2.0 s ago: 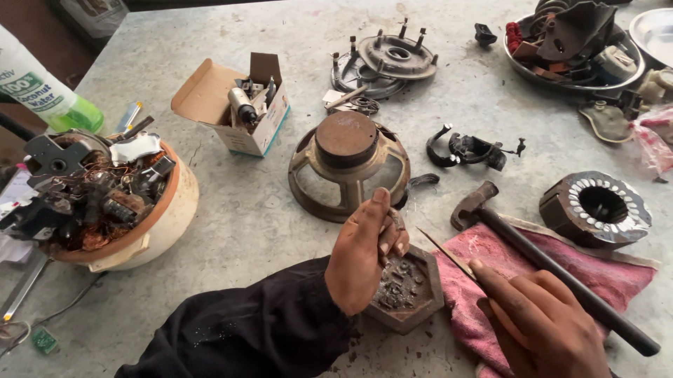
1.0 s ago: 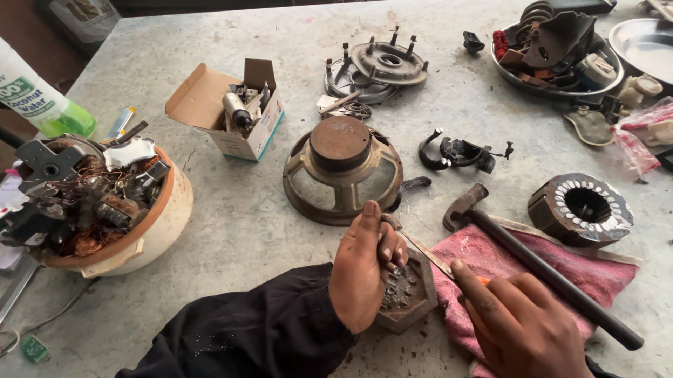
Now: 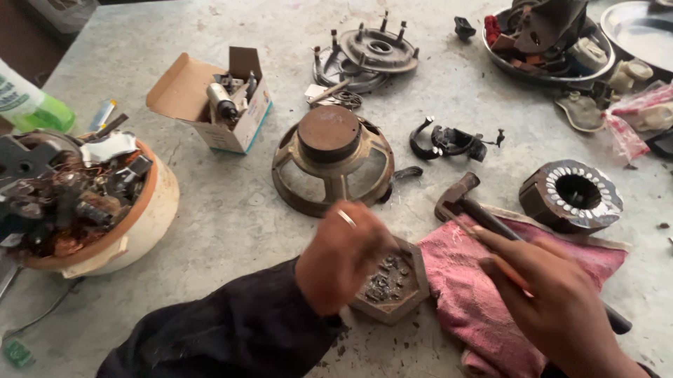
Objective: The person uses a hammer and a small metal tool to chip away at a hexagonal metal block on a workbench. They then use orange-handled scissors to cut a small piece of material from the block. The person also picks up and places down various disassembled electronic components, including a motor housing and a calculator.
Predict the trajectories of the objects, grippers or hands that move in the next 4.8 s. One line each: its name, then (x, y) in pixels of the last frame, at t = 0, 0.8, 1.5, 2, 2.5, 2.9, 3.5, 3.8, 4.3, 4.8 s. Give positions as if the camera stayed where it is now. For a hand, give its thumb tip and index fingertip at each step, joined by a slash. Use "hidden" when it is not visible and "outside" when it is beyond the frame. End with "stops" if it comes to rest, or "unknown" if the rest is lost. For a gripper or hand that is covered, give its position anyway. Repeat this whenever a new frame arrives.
orange-handled scissors: (494, 260) (460, 257) (452, 263) stops
curved metal ring piece: hidden hidden (472, 305) (427, 257) (331, 152) (320, 149) (423, 259) (429, 265) (411, 284) (282, 150)
left hand: (380, 238)/(376, 240) (398, 279)/(395, 263) (365, 241)/(372, 211) (382, 259)/(383, 228) (323, 175)/(315, 162) (310, 168)/(302, 154) (391, 268)/(395, 253) (403, 276)/(405, 271) (391, 278)/(400, 260) (301, 154)/(296, 134)
right hand: (483, 269)/(481, 231) (457, 285)/(449, 261) (464, 268)/(451, 256) (447, 269)/(447, 260) (446, 275)/(443, 249) (445, 282)/(442, 257) (444, 284)/(450, 239) (449, 283)/(439, 277) (436, 299)/(436, 286) (459, 275)/(454, 246)

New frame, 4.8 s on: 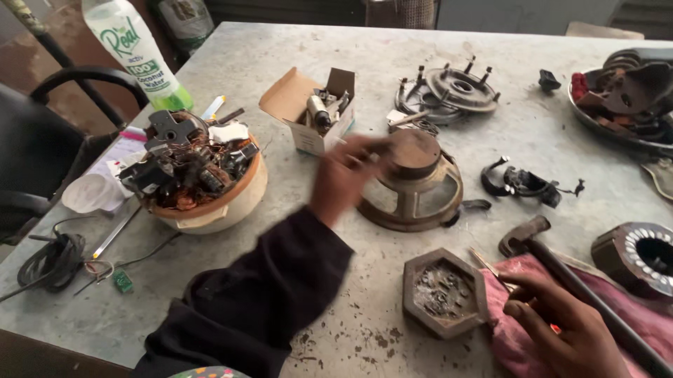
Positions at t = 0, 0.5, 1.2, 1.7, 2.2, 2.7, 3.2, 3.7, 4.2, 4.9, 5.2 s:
curved metal ring piece: (376, 155) (247, 95) hidden hidden hidden hidden hidden hidden hidden hidden hidden
black round stator piece with white slots: outside outside outside outside outside outside outside outside outside outside (542, 201)
black curved stator fragment: outside outside outside outside outside outside outside outside (601, 184) (529, 176) (500, 172)
rusty speaker frame: (411, 183) (411, 183) (411, 183) (411, 183) (411, 183) (411, 183) (403, 175) (400, 175) (383, 176) stops
left hand: (393, 162)/(392, 144) (238, 88)/(232, 87) (221, 121)/(206, 119) (244, 107)/(224, 101) (362, 189)/(352, 153) (393, 241)/(404, 219) (410, 227)/(419, 213) (419, 223)/(415, 210) (490, 220)/(504, 188) (519, 219)/(533, 178) (517, 206)/(519, 154)
right hand: (514, 307)/(512, 279) (510, 302)/(507, 274) (506, 303)/(503, 280) (512, 308)/(508, 283) (566, 290)/(580, 269) outside outside outside (604, 210)/(592, 195) outside (555, 231)/(561, 198)

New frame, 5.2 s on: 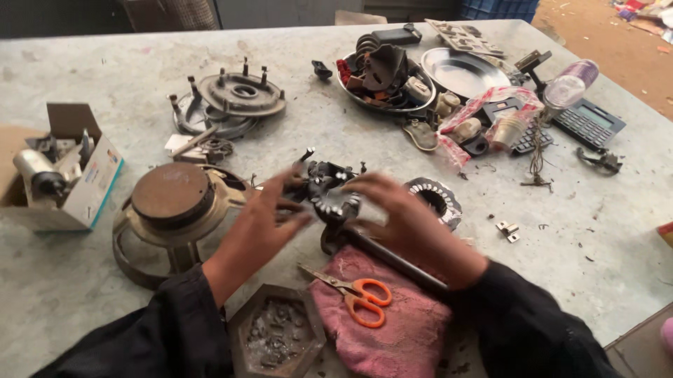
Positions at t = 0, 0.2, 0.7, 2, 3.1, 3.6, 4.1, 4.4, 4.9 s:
black round stator piece with white slots: (336, 204) (330, 205) (301, 203) (270, 216) stops
black curved stator fragment: (289, 191) (293, 200) (262, 184) hidden (203, 206) stops
left hand: (315, 220)/(300, 166) (302, 220)/(300, 185) (290, 232)/(295, 225) (160, 277)/(67, 235) (124, 258)/(113, 242) (131, 260)/(117, 247) (129, 263)/(104, 240) (138, 265)/(91, 221) (121, 231)/(116, 222)
right hand: (355, 228)/(348, 196) (455, 168)/(458, 160) (481, 209)/(478, 201) (166, 235)/(165, 216) (141, 257)/(133, 245) (172, 247)/(170, 231) (164, 253)/(160, 227) (146, 256)/(127, 223) (168, 250)/(171, 232)

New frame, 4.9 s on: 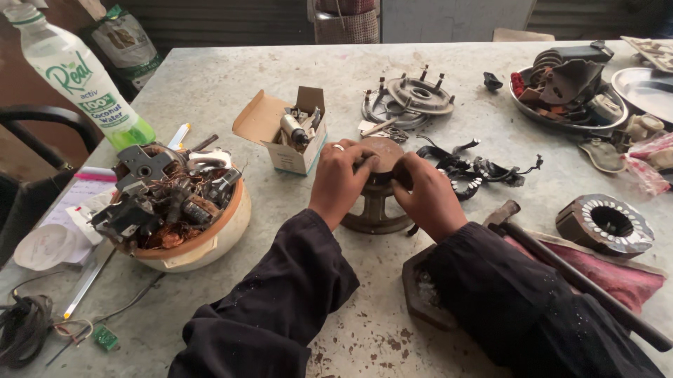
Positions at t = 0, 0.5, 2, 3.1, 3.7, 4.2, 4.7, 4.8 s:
left hand: (375, 161)/(371, 155) (372, 188)/(378, 166) (437, 299)/(469, 281) (402, 273)/(409, 256) (398, 270)/(402, 255) (381, 286)/(387, 269) (364, 280)/(373, 267) (362, 274)/(370, 263)
right hand: (395, 184)/(401, 172) (395, 187)/(403, 164) outside (419, 181)/(408, 170) (224, 160)/(215, 150) (338, 54)/(322, 19) outside outside

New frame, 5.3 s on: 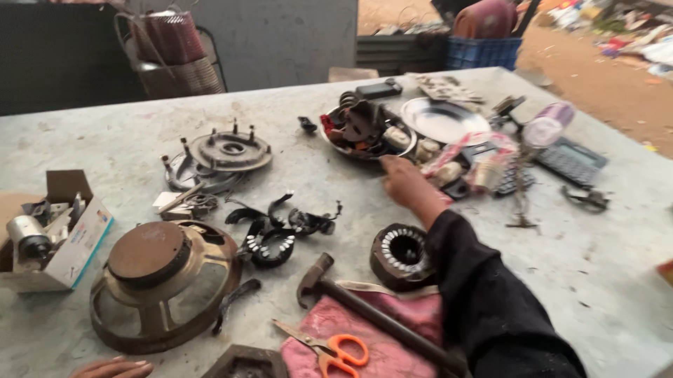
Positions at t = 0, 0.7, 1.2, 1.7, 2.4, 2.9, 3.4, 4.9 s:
flat beige teardrop-shaped cover: (394, 198) (404, 196) (443, 240) (432, 212) outside outside hidden hidden
beige plastic and metal valve part: (426, 151) (426, 151) (426, 151) (426, 151) (426, 151) (426, 151) (426, 151) (338, 370)
left hand: (162, 368)/(181, 340) outside/(156, 359) outside outside outside outside outside outside
right hand: (382, 171)/(380, 147) (390, 191)/(385, 183) (440, 224)/(437, 209) (456, 217)/(440, 195) outside/(325, 344) outside (568, 17)/outside (307, 362)/(290, 361)

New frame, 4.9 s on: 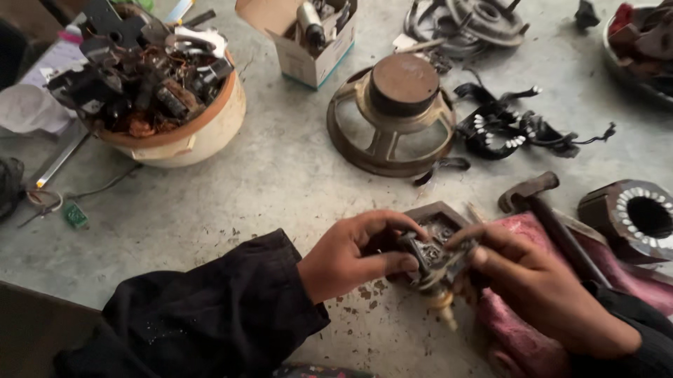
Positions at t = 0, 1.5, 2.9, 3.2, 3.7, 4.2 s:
rounded beige plastic part: outside outside outside outside (604, 208) hidden
left hand: (408, 264)/(419, 230) (298, 202)/(326, 189) (308, 196)/(326, 188) (306, 198)/(323, 188) (319, 197)/(338, 188) (322, 205)/(341, 197)
right hand: (473, 255)/(448, 245) outside outside outside (632, 207)/(604, 211) outside

